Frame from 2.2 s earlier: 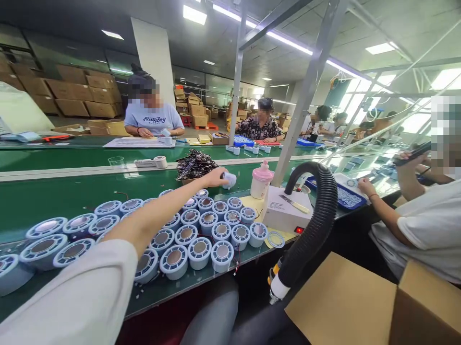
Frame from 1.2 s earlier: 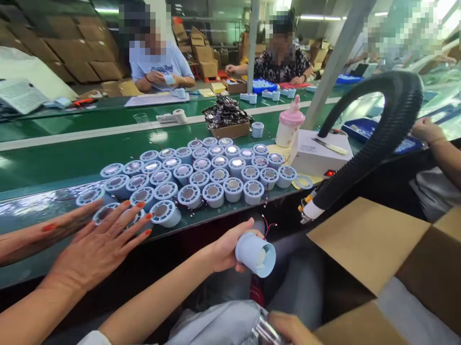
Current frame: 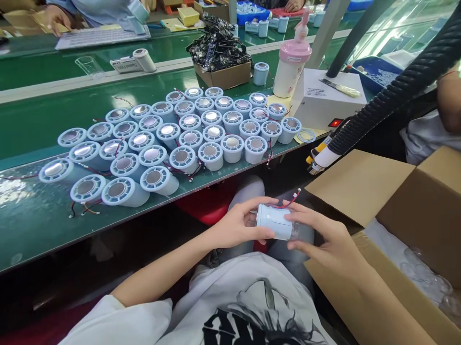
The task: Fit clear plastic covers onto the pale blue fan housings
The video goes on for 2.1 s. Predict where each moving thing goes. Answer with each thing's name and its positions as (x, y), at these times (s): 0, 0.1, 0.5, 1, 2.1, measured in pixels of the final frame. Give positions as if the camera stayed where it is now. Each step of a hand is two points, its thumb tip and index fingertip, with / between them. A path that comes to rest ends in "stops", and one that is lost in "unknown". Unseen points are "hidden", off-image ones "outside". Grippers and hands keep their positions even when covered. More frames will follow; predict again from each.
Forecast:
pale blue fan housing: (274, 221) (273, 231) (268, 271) (268, 287) (294, 180)
clear plastic cover: (290, 225) (286, 234) (277, 274) (276, 290) (296, 185)
left hand: (277, 237)/(279, 203) (274, 253)/(279, 208) (265, 309)/(280, 243) (257, 329)/(281, 265) (302, 175)/(303, 164)
right hand: (288, 241)/(284, 219) (287, 252)/(285, 228) (287, 292)/(283, 253) (292, 288)/(283, 266) (311, 183)/(297, 183)

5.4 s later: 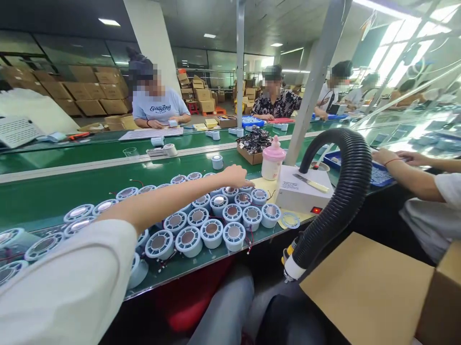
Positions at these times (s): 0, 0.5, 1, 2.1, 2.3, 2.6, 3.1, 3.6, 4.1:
pale blue fan housing: hidden (242, 177) (229, 234) outside outside outside outside outside outside
clear plastic cover: hidden hidden (273, 333) outside outside outside outside outside outside
left hand: (253, 186)/(243, 183) (246, 180)/(245, 177) (240, 219)/(243, 228) outside/(251, 318) outside/(251, 329) outside/(248, 343) outside outside outside

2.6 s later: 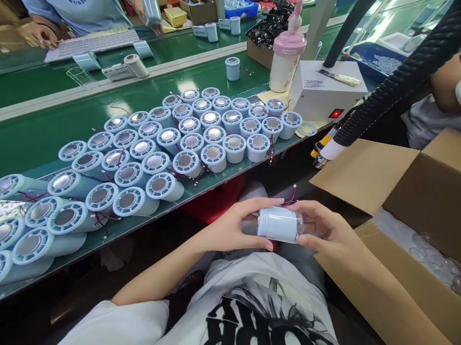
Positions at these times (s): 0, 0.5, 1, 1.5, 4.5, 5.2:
pale blue fan housing: (277, 224) (276, 227) (276, 226) (278, 224) (239, 61) (239, 61)
clear plastic cover: (287, 226) (283, 228) (282, 228) (283, 226) (239, 63) (239, 63)
pale blue fan housing: hidden hidden hidden hidden (247, 176) (257, 204)
clear plastic cover: hidden hidden hidden hidden (326, 206) (280, 209)
left hand: (276, 254)/(285, 202) (274, 259)/(285, 205) (266, 260)/(283, 205) (274, 251)/(285, 207) (254, 147)/(256, 166) (267, 206)/(268, 195)
right hand: (293, 237)/(288, 213) (297, 221)/(287, 214) (290, 203)/(282, 230) (297, 204)/(283, 240) (344, 217)/(327, 193) (272, 212)/(265, 211)

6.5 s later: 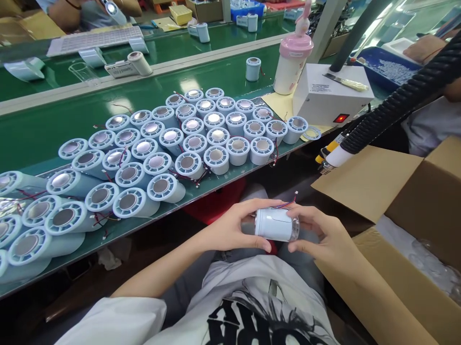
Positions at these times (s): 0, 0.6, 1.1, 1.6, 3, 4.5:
pale blue fan housing: (274, 224) (272, 228) (273, 228) (276, 223) (292, 223) (294, 225)
clear plastic cover: (288, 228) (283, 229) (281, 230) (283, 226) (299, 226) (297, 226)
left hand: (273, 255)/(284, 203) (270, 260)/(282, 207) (268, 262)/(284, 208) (270, 250)/(281, 197) (286, 248)/(307, 209) (288, 242)/(290, 204)
right hand: (287, 246)/(287, 218) (288, 242)/(284, 215) (290, 217)/(282, 220) (288, 204)/(277, 222) (303, 208)/(287, 235) (300, 247)/(305, 215)

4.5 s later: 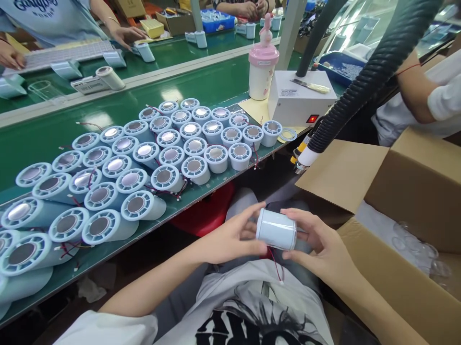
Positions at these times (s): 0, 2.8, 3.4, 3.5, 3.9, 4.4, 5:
pale blue fan housing: (276, 230) (122, 80) stops
clear plastic cover: (279, 231) (123, 81) stops
pale blue fan housing: hidden (235, 151) (170, 145) (173, 153) (214, 220) (239, 235) (247, 228)
clear plastic cover: hidden hidden hidden (276, 223) (257, 234) (267, 205) (262, 230)
left hand: (268, 250)/(272, 209) (226, 153)/(234, 130) (182, 147)/(169, 137) (178, 145)/(174, 145) (214, 198)/(223, 204) (250, 218)/(255, 224) (251, 250)/(256, 211)

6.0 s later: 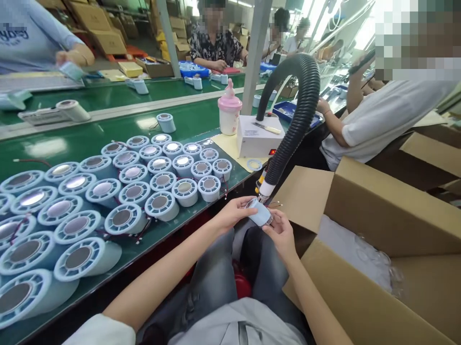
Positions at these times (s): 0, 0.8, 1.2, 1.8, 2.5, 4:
pale blue fan housing: (259, 213) (233, 271) (235, 277) (258, 276) (303, 285) (299, 280)
clear plastic cover: (267, 218) (248, 273) (246, 279) (268, 278) (311, 287) (303, 281)
left hand: (261, 211)/(263, 200) (228, 309)/(241, 246) (229, 320)/(242, 247) (254, 318)/(265, 250) (300, 328)/(316, 264) (291, 314)/(305, 258)
right hand: (262, 225)/(269, 212) (249, 295)/(247, 262) (251, 297)/(248, 260) (279, 267)/(269, 263) (308, 253)/(312, 312) (347, 232)/(342, 220)

